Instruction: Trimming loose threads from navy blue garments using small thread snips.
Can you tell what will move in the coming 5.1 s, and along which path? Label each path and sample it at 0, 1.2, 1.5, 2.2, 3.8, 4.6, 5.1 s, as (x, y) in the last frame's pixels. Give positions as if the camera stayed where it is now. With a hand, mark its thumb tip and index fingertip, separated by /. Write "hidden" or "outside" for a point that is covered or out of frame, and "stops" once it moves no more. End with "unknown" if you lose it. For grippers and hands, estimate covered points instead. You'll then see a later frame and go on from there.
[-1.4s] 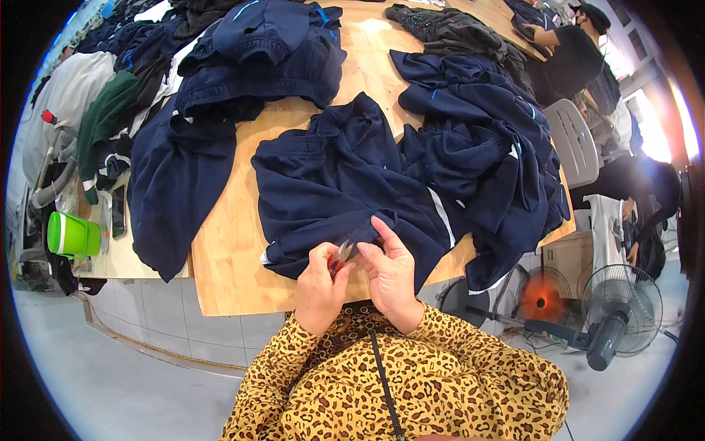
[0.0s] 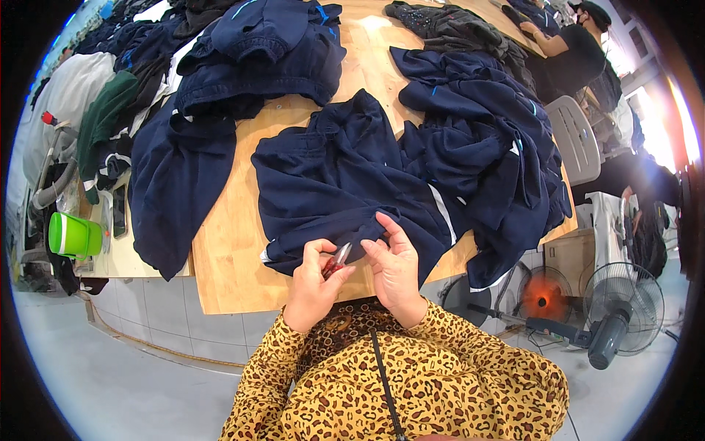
small red-handled thread snips: (337, 260) (321, 253) (334, 253) (330, 253) (344, 257) (342, 267) (340, 255)
left hand: (349, 267)/(330, 250) (346, 257)/(336, 236) (354, 244)/(348, 243) (351, 245)/(349, 245) (349, 266)/(340, 243) (351, 266)/(346, 249) (358, 247)/(352, 236)
right hand: (366, 242)/(377, 214) (368, 243)/(379, 214) (368, 244)/(380, 214) (356, 252)/(353, 238) (364, 245)/(361, 245) (381, 238)/(382, 219) (375, 241)/(390, 215)

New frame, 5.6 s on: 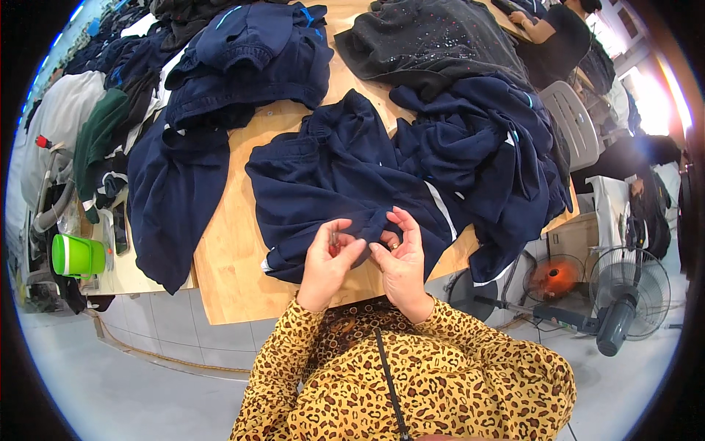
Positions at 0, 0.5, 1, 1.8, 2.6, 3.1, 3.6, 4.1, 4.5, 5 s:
small red-handled thread snips: (334, 243) (349, 266) (303, 245) (328, 245) (334, 257) (316, 243) (320, 243) (332, 262) stops
left hand: (358, 242)/(350, 223) (364, 263)/(352, 248) (324, 239)/(328, 246) (345, 238)/(346, 237) (346, 245)/(342, 243) (338, 240)/(337, 245) (337, 242)/(328, 231) (336, 273)/(327, 256) stops
right hand: (373, 247)/(395, 209) (375, 247)/(397, 208) (375, 233)/(372, 241) (366, 244)/(355, 227) (361, 243)/(353, 231) (356, 244)/(346, 228) (344, 243)/(338, 245) (347, 244)/(343, 247) (347, 249)/(344, 254) (350, 246)/(347, 249)

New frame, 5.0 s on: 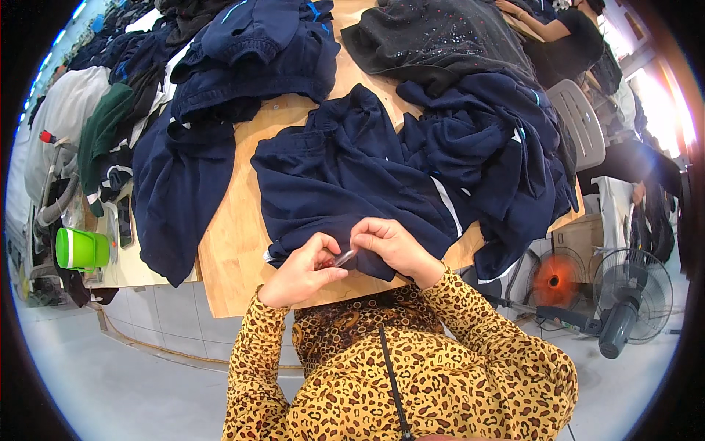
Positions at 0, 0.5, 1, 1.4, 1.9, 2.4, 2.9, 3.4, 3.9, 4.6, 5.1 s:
small red-handled thread snips: (339, 260) (319, 236) (313, 234) (315, 234) (344, 248) (331, 236) (322, 252) (346, 254) (345, 257) (291, 229) (303, 228)
left hand: (342, 271)/(335, 252) (349, 250)/(338, 218) (341, 239)/(331, 217) (343, 239)/(333, 219) (356, 247)/(355, 240) (354, 236)/(353, 244) (348, 249)/(344, 230) (352, 267)/(338, 242) (350, 267)/(340, 247) (316, 231)/(309, 214) (327, 231)/(324, 220)
right hand: (354, 241)/(351, 244) (371, 244)/(364, 213) (373, 242)/(360, 220) (368, 248)/(356, 219) (371, 238)/(361, 213) (371, 238)/(359, 210) (373, 233)/(360, 212) (372, 238)/(358, 217) (370, 241)/(355, 219) (391, 233)/(376, 204) (382, 238)/(365, 218)

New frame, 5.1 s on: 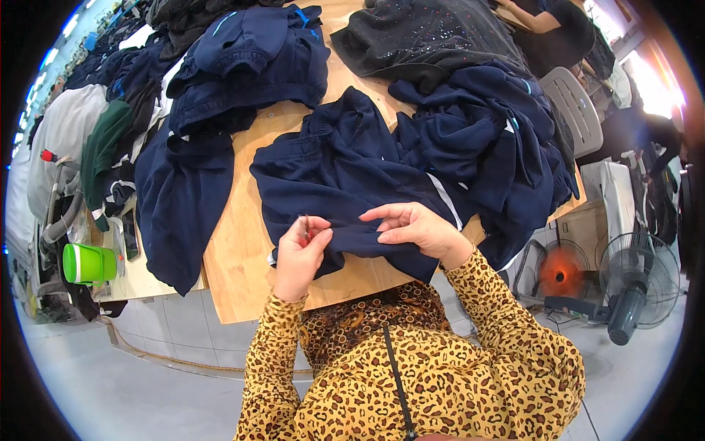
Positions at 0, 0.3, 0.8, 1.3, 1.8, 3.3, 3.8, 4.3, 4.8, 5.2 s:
small red-handled thread snips: (305, 230) (342, 249) (316, 244) (316, 259) hidden (361, 247) (352, 246) (340, 253) (349, 250) (339, 246)
left hand: (329, 233)/(326, 222) (360, 241)/(358, 232) (341, 236)/(342, 246) (349, 271)/(341, 250) (297, 289)/(300, 287) (387, 250)/(386, 235) (371, 241)/(373, 241) (360, 241)/(357, 230) (370, 245)/(362, 223) (363, 244)/(361, 229)
right hand: (382, 236)/(366, 218) (377, 230)/(365, 210) (379, 228)/(368, 209) (388, 252)/(375, 227) (414, 255)/(416, 261) (410, 229)/(411, 207) (398, 225)/(410, 200) (385, 235)/(399, 194) (382, 226)/(397, 193) (380, 229)/(395, 193)

